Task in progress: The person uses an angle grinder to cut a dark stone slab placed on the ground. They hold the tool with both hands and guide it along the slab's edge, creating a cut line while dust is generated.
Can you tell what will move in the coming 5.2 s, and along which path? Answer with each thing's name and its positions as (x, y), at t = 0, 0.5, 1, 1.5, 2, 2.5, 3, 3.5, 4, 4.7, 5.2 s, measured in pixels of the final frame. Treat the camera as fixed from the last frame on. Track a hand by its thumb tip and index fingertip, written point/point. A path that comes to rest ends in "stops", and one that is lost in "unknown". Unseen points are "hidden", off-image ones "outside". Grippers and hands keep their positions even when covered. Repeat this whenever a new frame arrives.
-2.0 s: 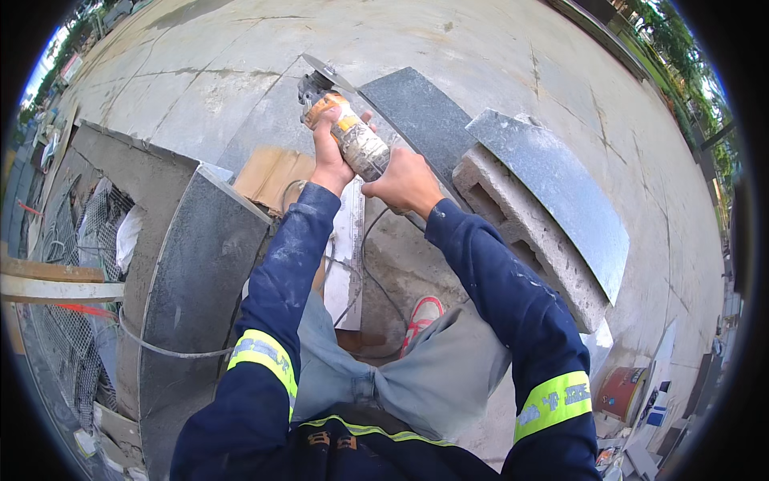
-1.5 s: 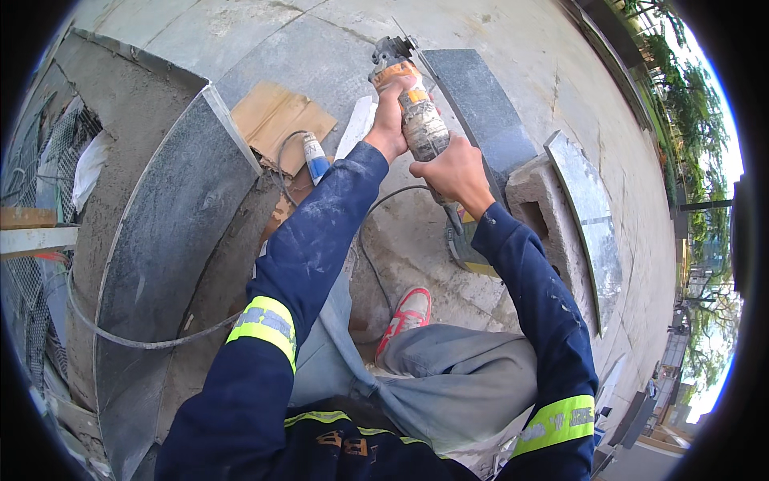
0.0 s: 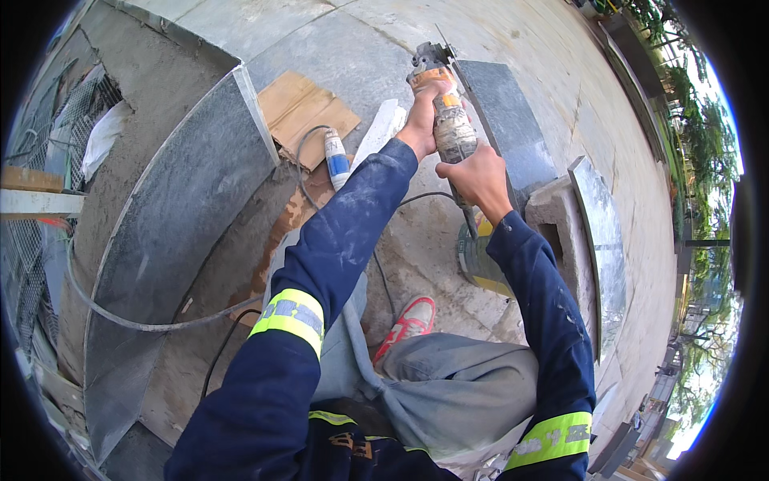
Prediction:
left hand: (446, 85)/(453, 88) (448, 85)/(457, 91) (452, 90)/(460, 97) (448, 89)/(462, 100) (448, 91)/(463, 105) (449, 92)/(464, 104) (446, 89)/(460, 99) (449, 91)/(463, 102) (451, 95)/(465, 108) (451, 93)/(462, 104) (449, 88)/(460, 99)
right hand: (443, 168)/(469, 157) (449, 168)/(473, 158) (452, 173)/(475, 166) (450, 170)/(475, 166) (453, 179)/(478, 170) (453, 178)/(480, 172) (450, 171)/(474, 169) (452, 175)/(477, 172) (454, 182)/(483, 179) (452, 178)/(477, 176) (450, 171)/(473, 169)

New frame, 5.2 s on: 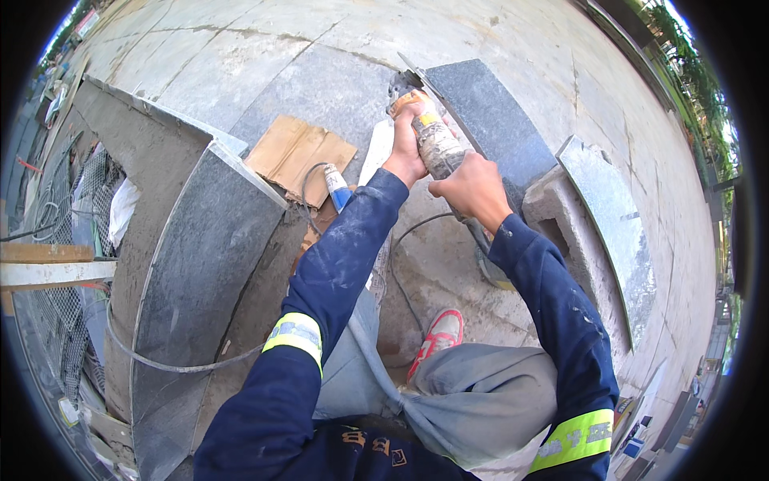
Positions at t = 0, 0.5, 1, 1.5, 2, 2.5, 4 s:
orange and grey angle grinder: (429, 124) (432, 133) (431, 134) (425, 125) (428, 131) (430, 139) (428, 138)
left hand: (420, 103)/(437, 109) (424, 112)/(440, 119) (422, 111)/(442, 120) (416, 103)/(436, 114) (420, 111)/(435, 117) (422, 117)/(439, 125) (417, 111)/(436, 125)
right hand: (439, 187)/(465, 178) (442, 201)/(471, 187) (443, 201)/(467, 191) (432, 186)/(461, 179) (441, 198)/(467, 185) (440, 208)/(468, 195) (439, 207)/(459, 192)

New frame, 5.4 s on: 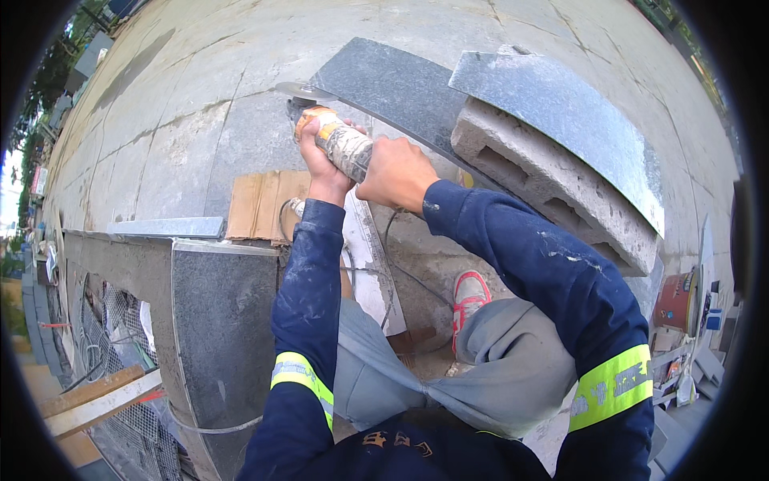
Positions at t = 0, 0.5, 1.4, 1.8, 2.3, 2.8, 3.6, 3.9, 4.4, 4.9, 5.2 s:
right hand: (375, 189)/(386, 164) (370, 182)/(386, 158) (373, 194)/(398, 170) (368, 182)/(388, 161) (373, 197)/(398, 170) (375, 196)/(400, 171) (373, 191)/(394, 167) (374, 204)/(402, 174) (371, 190)/(395, 166) (373, 186)/(393, 163) (374, 194)/(398, 169)

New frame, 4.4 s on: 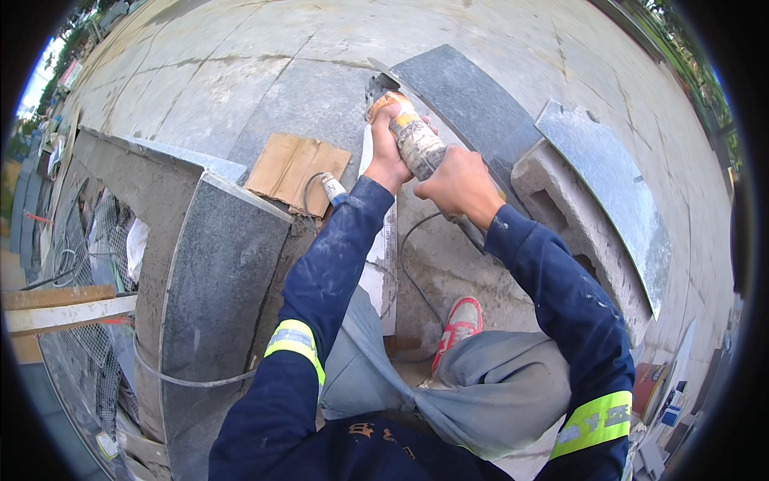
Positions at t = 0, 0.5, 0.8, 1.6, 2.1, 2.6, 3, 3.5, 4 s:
right hand: (424, 189)/(451, 176) (427, 186)/(449, 172) (427, 194)/(453, 179) (426, 187)/(448, 175) (424, 189)/(452, 173) (432, 204)/(460, 185) (429, 193)/(452, 178) (426, 189)/(449, 175) (429, 203)/(459, 183)

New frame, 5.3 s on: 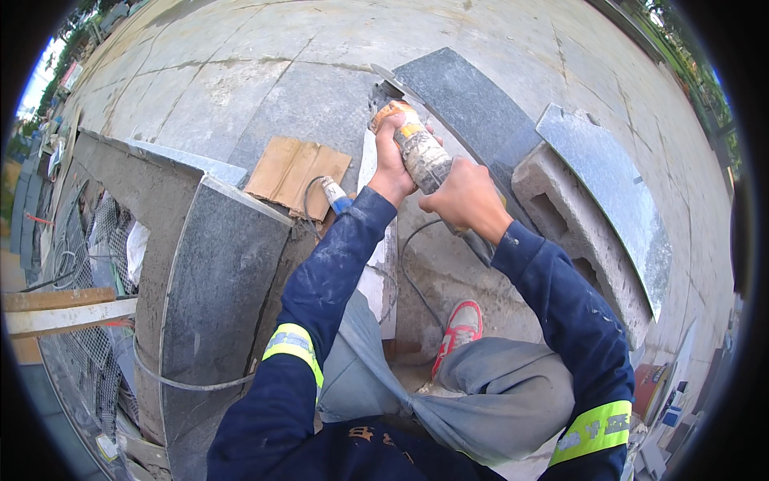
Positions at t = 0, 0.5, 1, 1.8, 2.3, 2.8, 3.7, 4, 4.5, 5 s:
right hand: (426, 202)/(456, 187) (437, 214)/(461, 198) (434, 206)/(457, 193) (430, 202)/(457, 187) (437, 215)/(463, 197) (432, 207)/(458, 193) (433, 209)/(457, 191) (433, 218)/(461, 200) (430, 206)/(459, 193) (428, 196)/(455, 182)

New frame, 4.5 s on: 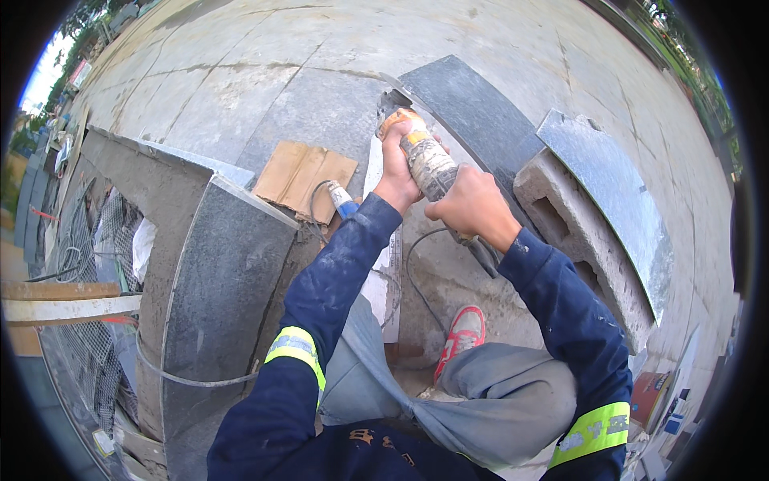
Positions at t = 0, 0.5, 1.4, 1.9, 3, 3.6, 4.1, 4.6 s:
right hand: (432, 210)/(461, 197) (430, 201)/(457, 187) (443, 223)/(468, 208) (428, 200)/(455, 187) (440, 223)/(466, 209) (427, 201)/(455, 186) (435, 212)/(462, 196) (445, 226)/(470, 212)

